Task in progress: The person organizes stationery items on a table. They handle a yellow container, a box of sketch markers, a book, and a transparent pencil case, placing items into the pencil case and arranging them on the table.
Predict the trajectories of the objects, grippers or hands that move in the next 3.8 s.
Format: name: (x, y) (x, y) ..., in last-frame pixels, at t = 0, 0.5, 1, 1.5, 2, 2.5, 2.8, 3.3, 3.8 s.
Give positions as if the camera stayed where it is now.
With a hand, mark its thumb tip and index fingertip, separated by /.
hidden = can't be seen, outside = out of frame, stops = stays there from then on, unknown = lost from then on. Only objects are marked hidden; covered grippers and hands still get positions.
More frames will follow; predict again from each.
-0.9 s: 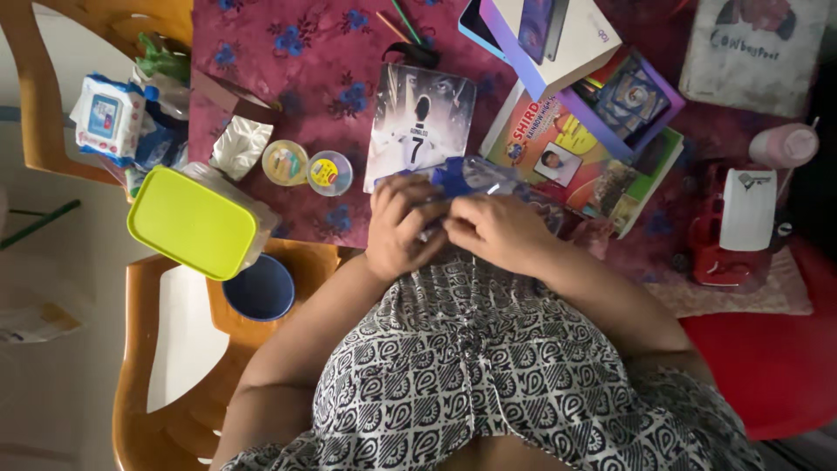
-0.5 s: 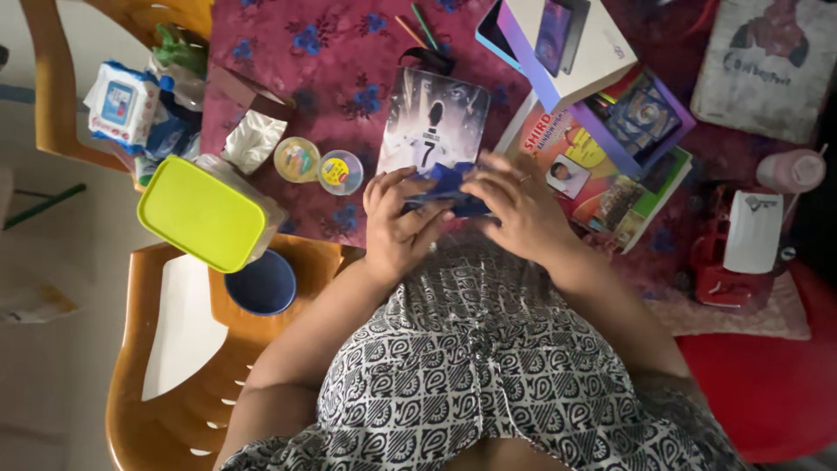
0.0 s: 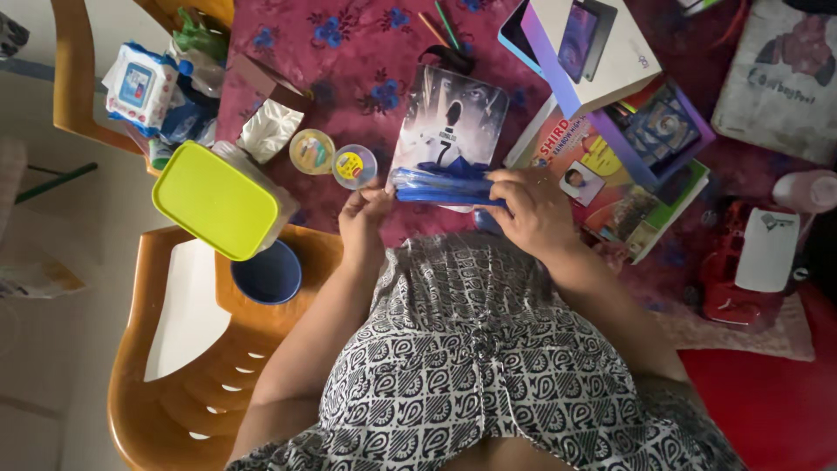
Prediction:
transparent zip pouch with blue trim: (460, 187) (473, 183) (440, 158) (210, 177) (220, 182) (208, 177) (211, 186) stops
blue oval case with red zipper: (494, 222) (494, 222) (494, 222) (494, 222) (494, 222) (515, 217) (536, 192) (530, 197) (571, 255)
left hand: (387, 192)/(380, 184) (422, 218)/(385, 165) (384, 197)/(369, 174) (165, 222)/(179, 214) (187, 215)/(181, 220) (203, 171)/(127, 184) (400, 186)/(377, 148) (468, 231)/(480, 175) (465, 300)/(520, 183)
right hand: (486, 205)/(498, 192) (497, 207)/(537, 157) (499, 186)/(515, 154) (502, 191)/(505, 179) (505, 198)/(509, 189) (505, 238)/(511, 184) (509, 238)/(559, 165) (519, 222)/(558, 156) (523, 217)/(528, 201)

